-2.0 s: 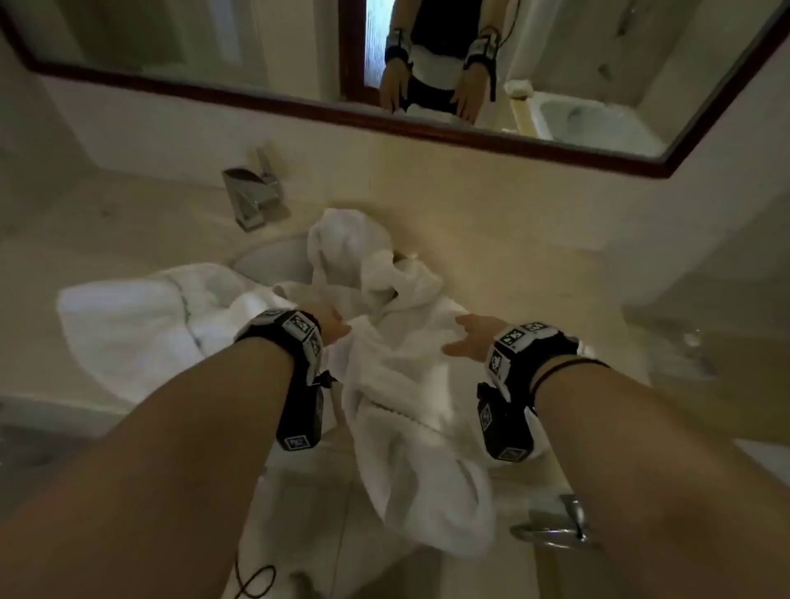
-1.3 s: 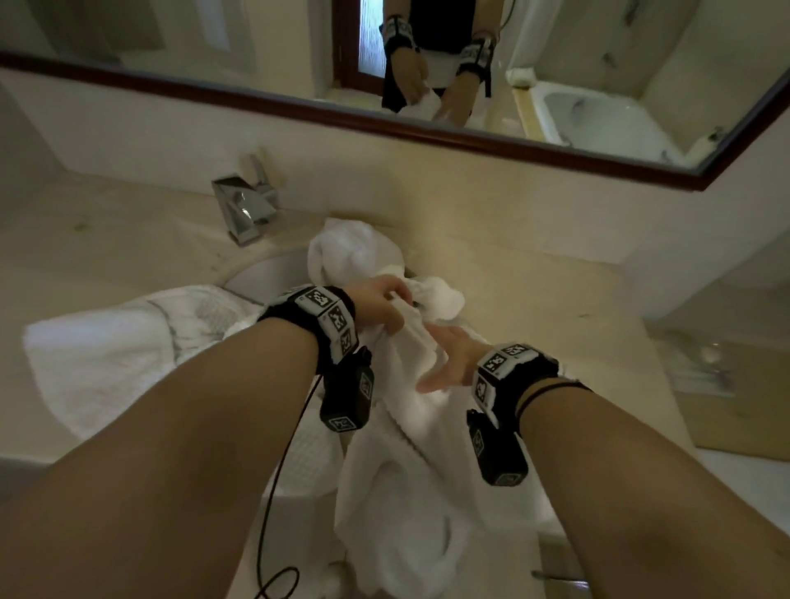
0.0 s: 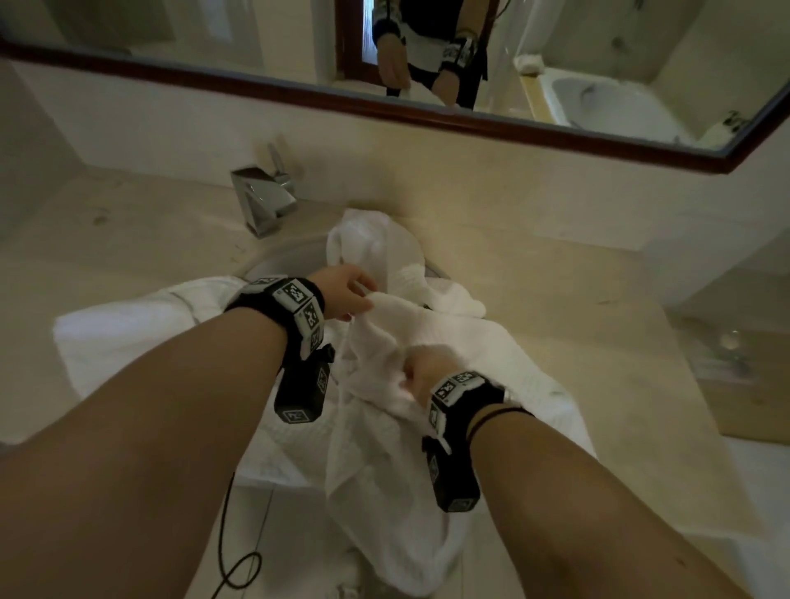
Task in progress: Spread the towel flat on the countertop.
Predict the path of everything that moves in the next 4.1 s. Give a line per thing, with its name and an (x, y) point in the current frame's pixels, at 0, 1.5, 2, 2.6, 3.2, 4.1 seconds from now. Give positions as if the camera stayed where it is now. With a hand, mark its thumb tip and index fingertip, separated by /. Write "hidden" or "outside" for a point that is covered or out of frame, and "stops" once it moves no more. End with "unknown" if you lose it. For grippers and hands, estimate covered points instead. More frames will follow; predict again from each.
white textured towel with blue tag: (407, 414) (553, 399) (508, 403) (605, 375) (541, 358) (573, 272)
left hand: (371, 302)/(372, 291) (558, 323)/(586, 326) (499, 317)/(461, 313) (583, 271)/(607, 230) (457, 292)/(440, 279) (488, 199)/(473, 196)
right hand: (396, 381)/(407, 362) (575, 323)/(590, 312) (539, 374)/(542, 358) (610, 271)/(608, 286) (571, 299)/(569, 290) (604, 203)/(615, 182)

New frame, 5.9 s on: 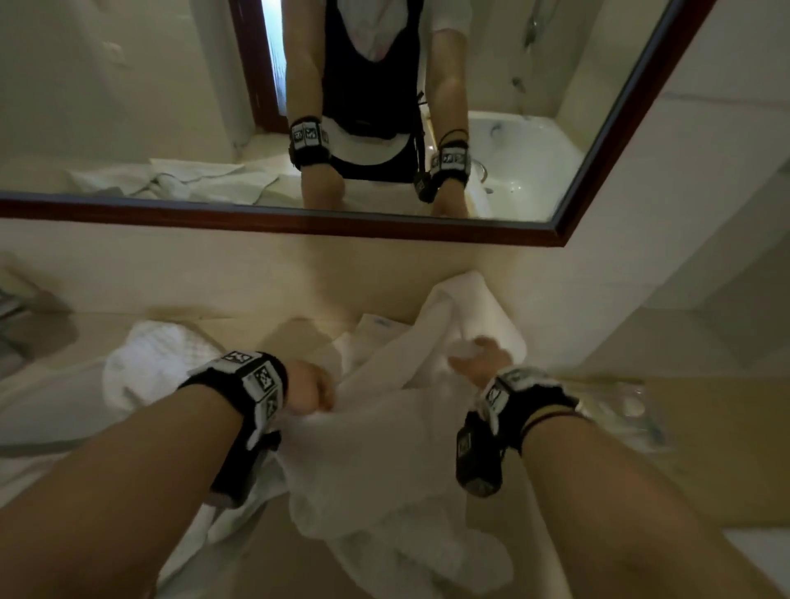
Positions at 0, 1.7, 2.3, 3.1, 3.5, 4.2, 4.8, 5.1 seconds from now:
white textured towel with blue tag: (389, 438) (406, 454) (401, 447) (387, 442) (374, 446) (374, 442) (392, 456) (402, 463)
left hand: (316, 402)/(324, 399) (355, 365)/(354, 345) (330, 428)/(310, 343) (321, 332)/(307, 304) (326, 445)/(324, 350) (331, 356)/(316, 326) (336, 449)/(348, 361) (374, 424)/(369, 370)
right hand: (446, 354)/(476, 337) (490, 390)/(496, 373) (493, 364)/(496, 333) (382, 413)/(383, 377) (368, 448)/(382, 376) (372, 407)/(391, 350) (435, 410)/(461, 359) (455, 413)/(471, 378)

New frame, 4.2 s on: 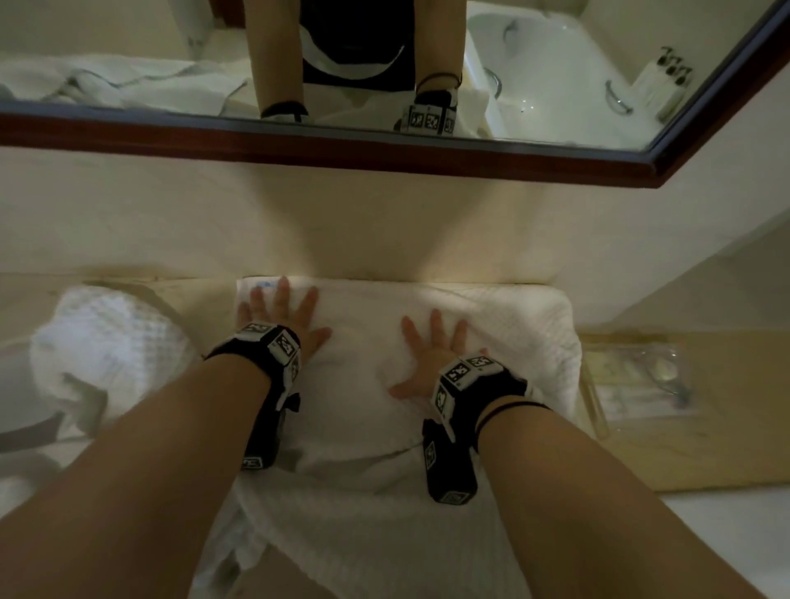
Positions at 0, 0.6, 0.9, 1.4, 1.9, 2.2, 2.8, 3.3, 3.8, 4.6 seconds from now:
white textured towel with blue tag: (389, 432) (410, 448) (425, 459) (464, 479) (432, 576) (395, 582) (415, 555) outside outside (423, 584)
left hand: (332, 328)/(310, 288) (344, 445)/(352, 333) (391, 418)/(380, 347) (452, 486)/(436, 458) (266, 553)/(275, 499) outside outside/(304, 589) outside outside (243, 563)/(249, 497)
right hand: (386, 392)/(405, 319) (461, 393)/(490, 328) (489, 400)/(505, 354) (545, 524)/(575, 475) (574, 579)/(609, 497) outside/(521, 588) outside/(603, 590) outside outside (580, 561)/(595, 516)

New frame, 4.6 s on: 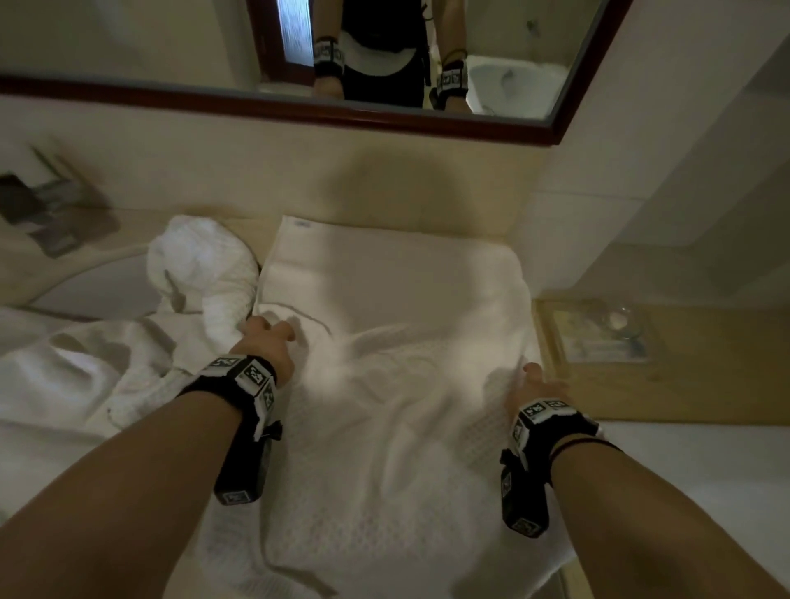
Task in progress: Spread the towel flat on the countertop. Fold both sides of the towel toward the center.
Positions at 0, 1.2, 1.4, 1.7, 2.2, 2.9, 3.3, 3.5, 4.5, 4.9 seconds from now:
white textured towel with blue tag: (397, 395) (395, 338) (398, 331) (394, 334) (391, 327) (387, 342) (399, 354) (405, 360) (363, 396) (357, 429)
left hand: (281, 359)/(285, 332) (331, 311)/(307, 277) (321, 268)/(306, 255) (312, 255)/(306, 236) (346, 262)/(325, 235) (337, 273)/(319, 237) (271, 315)/(265, 271) (255, 352)/(248, 309) (257, 467)/(266, 458) (212, 458)/(231, 455)
right hand: (509, 390)/(525, 371) (429, 300)/(423, 276) (459, 280)/(465, 259) (472, 265)/(475, 264) (439, 262)/(467, 245) (409, 280)/(428, 247) (332, 329)/(340, 294) (313, 360)/(320, 320) (253, 533)/(282, 523) outside

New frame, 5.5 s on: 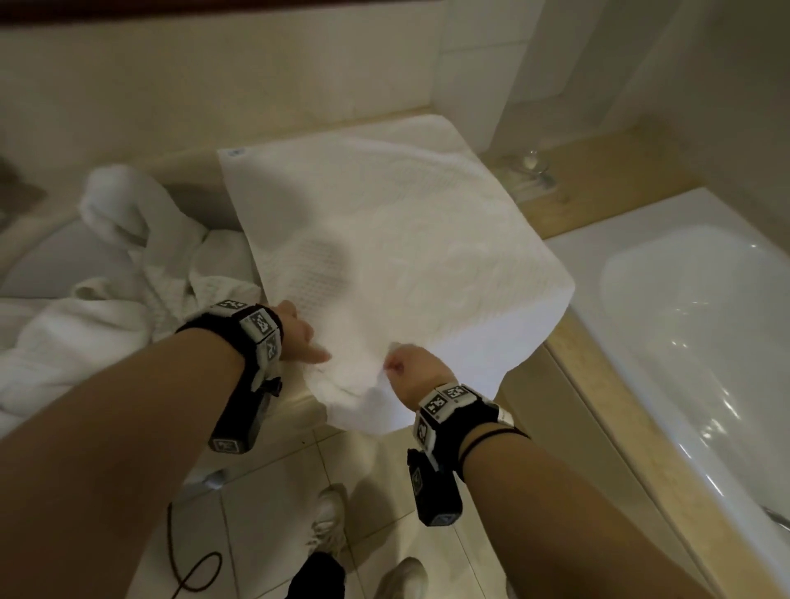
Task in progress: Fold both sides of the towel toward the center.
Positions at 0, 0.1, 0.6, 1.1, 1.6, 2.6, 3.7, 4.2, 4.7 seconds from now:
white textured towel with blue tag: (395, 266) (394, 263) (401, 266) (409, 264) (393, 244) (386, 212) (375, 210) (361, 221) (341, 213)
left hand: (327, 354)/(301, 342) (320, 363)/(295, 340) (310, 343)/(302, 320) (377, 286)/(355, 250) (374, 221)/(347, 198) (361, 171)/(315, 151) (340, 155)/(296, 134) (248, 171)/(231, 155) (234, 138)/(238, 144)
right hand: (391, 368)/(386, 368) (399, 343)/(394, 331) (411, 340)/(410, 326) (484, 286)/(503, 250) (461, 214)/(474, 192) (407, 131)/(403, 123) (407, 116)/(405, 117) (371, 147)/(375, 135) (361, 142)/(366, 126)

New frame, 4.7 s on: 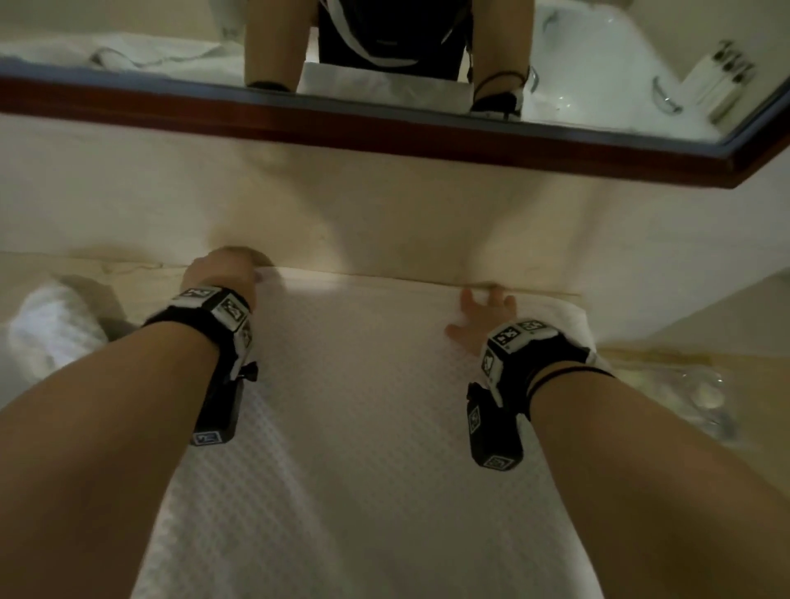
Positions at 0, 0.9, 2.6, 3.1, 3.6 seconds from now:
white textured towel with blue tag: (364, 438) (404, 471) outside outside outside
left hand: (255, 277)/(265, 277) (335, 318)/(285, 284) outside outside outside
right hand: (444, 327)/(465, 291) (511, 337)/(533, 308) outside outside outside

